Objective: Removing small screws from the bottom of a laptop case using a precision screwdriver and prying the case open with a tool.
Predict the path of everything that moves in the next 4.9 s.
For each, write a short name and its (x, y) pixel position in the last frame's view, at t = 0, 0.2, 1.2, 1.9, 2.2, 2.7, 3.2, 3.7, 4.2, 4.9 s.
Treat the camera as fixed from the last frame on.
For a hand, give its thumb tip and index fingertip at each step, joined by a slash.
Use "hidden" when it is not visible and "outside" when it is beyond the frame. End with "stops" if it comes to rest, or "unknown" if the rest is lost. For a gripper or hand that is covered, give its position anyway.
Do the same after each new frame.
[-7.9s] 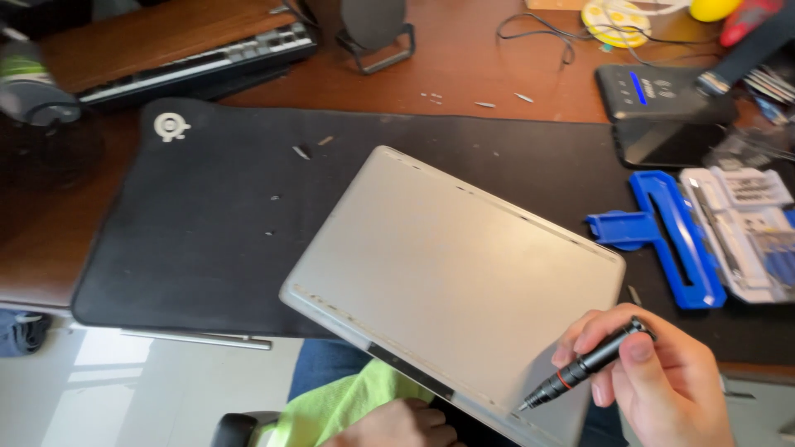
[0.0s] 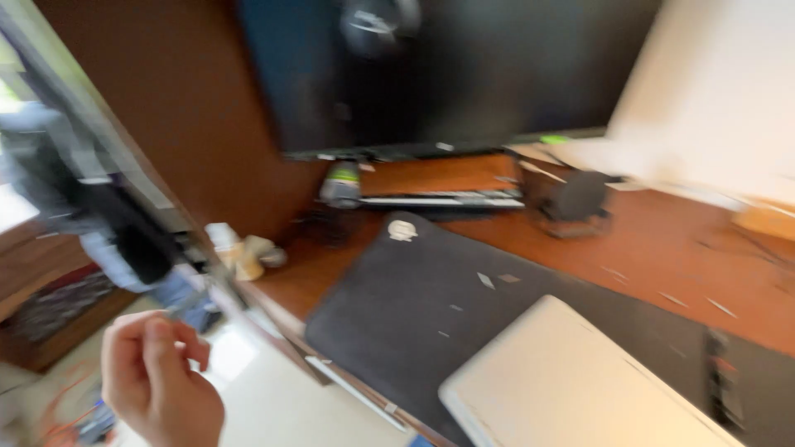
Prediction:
silver laptop: (578, 397) (578, 397) outside outside outside outside outside outside outside outside
flat metal pry tool: hidden (617, 440) outside outside outside outside outside outside outside outside
left hand: (173, 332)/(185, 343) (528, 398)/(531, 421) outside outside outside outside outside outside outside outside

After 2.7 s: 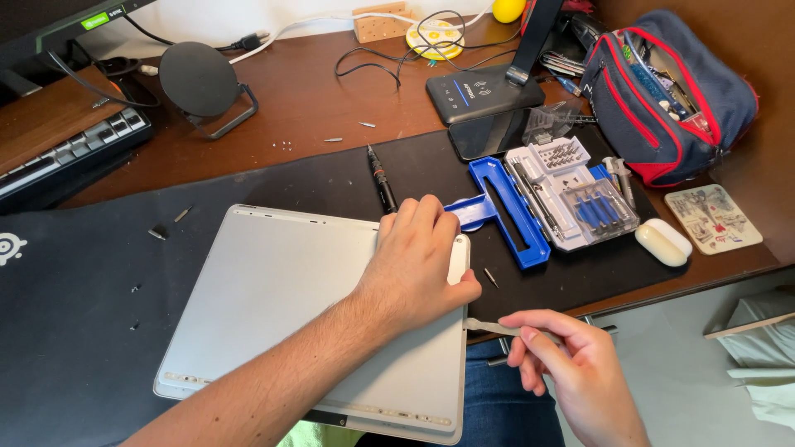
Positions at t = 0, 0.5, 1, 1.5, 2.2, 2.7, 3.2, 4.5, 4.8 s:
flat metal pry tool: (512, 332) (513, 353) (514, 354) (514, 358) (517, 385) (515, 403) (512, 399) (513, 398) (545, 358)
left hand: (469, 273)/(447, 247) (469, 273)/(447, 244) (484, 444)/(485, 308) outside/(468, 338) outside/(474, 354) outside/(469, 360) outside/(469, 363) (469, 445)/(465, 373) (477, 431)/(467, 370)
right hand: (525, 332)/(499, 322) (525, 350)/(501, 343) (522, 359)/(502, 352) (517, 361)/(501, 350) (530, 386)/(501, 370) (527, 403)/(499, 387) (516, 395)/(489, 386) (521, 392)/(497, 389) (564, 361)/(541, 348)

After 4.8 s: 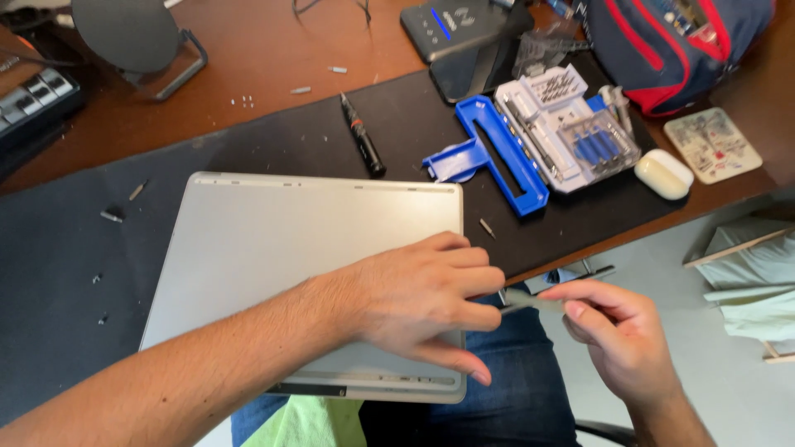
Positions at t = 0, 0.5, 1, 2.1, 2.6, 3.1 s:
flat metal pry tool: (547, 302) (515, 226) (522, 230) stops
left hand: (487, 384)/(472, 323) (495, 359)/(465, 315) (502, 324)/(463, 316) stops
right hand: (567, 303)/(543, 293) (522, 270)/(517, 262) (464, 321)/(429, 325) (451, 354)/(430, 337) (450, 371)/(431, 334) (449, 375)/(433, 331)

